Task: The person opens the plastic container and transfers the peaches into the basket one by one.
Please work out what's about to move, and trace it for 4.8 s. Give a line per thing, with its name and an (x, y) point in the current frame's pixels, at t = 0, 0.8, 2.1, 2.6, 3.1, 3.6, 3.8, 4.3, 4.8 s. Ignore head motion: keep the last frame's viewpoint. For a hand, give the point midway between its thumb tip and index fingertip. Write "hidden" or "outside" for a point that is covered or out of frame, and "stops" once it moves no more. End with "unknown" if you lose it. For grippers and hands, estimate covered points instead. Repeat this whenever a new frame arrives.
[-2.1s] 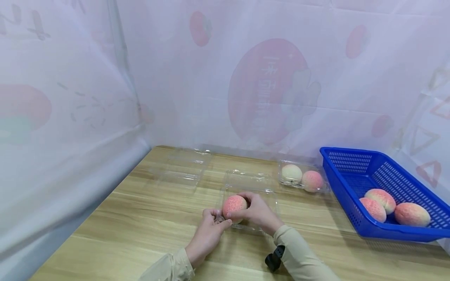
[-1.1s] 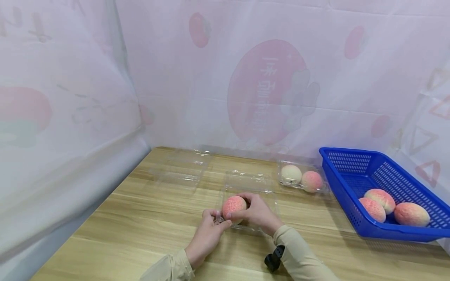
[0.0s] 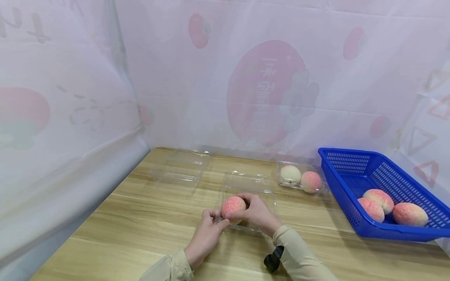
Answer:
pink peach: (233, 209) (233, 210) (240, 200) (247, 195) (258, 193) (286, 193) (306, 192) (349, 194) (367, 198)
right hand: (223, 205) (224, 205) (230, 197) (238, 190) (249, 188) (279, 187) (299, 185) (342, 188) (364, 192)

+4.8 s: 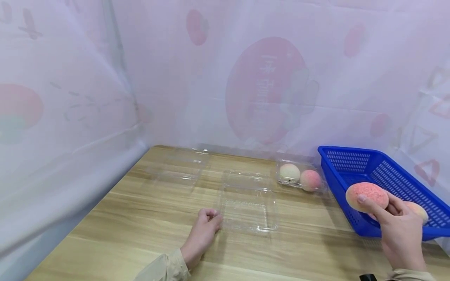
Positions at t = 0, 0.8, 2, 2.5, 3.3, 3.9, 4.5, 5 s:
pink peach: (366, 197) (393, 201) (380, 208) (376, 211) stops
right hand: (363, 191) (385, 195) (376, 200) (375, 201) (383, 200) (384, 196) (302, 206) (273, 215)

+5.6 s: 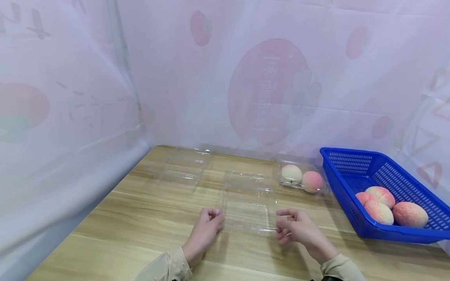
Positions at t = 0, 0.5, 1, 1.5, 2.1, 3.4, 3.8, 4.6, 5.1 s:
clear plastic clamshell container: (250, 201) (250, 203) (250, 202) (248, 202) (245, 185) (232, 175) stops
left hand: (216, 213) (217, 212) (217, 212) (214, 209) (212, 189) (220, 182) (232, 181) (273, 181) (279, 187)
right hand: (270, 216) (270, 216) (270, 217) (269, 219) (264, 203) (248, 190) (272, 192) (317, 195) (324, 194)

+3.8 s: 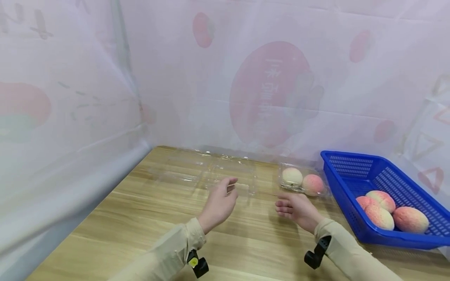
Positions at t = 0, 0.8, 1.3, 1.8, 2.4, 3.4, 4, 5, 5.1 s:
clear plastic clamshell container: (303, 181) (303, 181) (303, 181) (303, 181) (301, 180) (299, 187) (300, 189) (283, 208) (279, 213)
pale yellow peach: (292, 177) (292, 177) (292, 177) (292, 177) (291, 177) (287, 183) (287, 184) (268, 203) (264, 207)
pink peach: (313, 185) (313, 185) (313, 185) (313, 185) (311, 183) (309, 191) (311, 194) (297, 213) (294, 218)
left hand: (232, 183) (274, 184) (279, 190) (276, 187) (274, 183) (272, 187) (267, 190) (245, 211) (242, 215)
right hand: (272, 195) (317, 199) (324, 197) (325, 195) (321, 193) (317, 202) (320, 206) (309, 230) (307, 235)

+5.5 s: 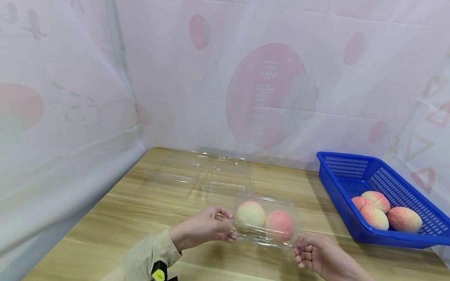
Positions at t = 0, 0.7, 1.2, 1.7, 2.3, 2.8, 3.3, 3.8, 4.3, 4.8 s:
clear plastic clamshell container: (265, 221) (250, 222) stops
pale yellow peach: (250, 216) (236, 218) stops
pink peach: (279, 226) (262, 226) (260, 227) stops
left hand: (227, 224) (213, 227) (212, 228) (213, 228) (212, 221) (216, 214) (220, 217) stops
right hand: (291, 243) (273, 242) (272, 244) (272, 243) (281, 235) (273, 213) (249, 222) (241, 226) stops

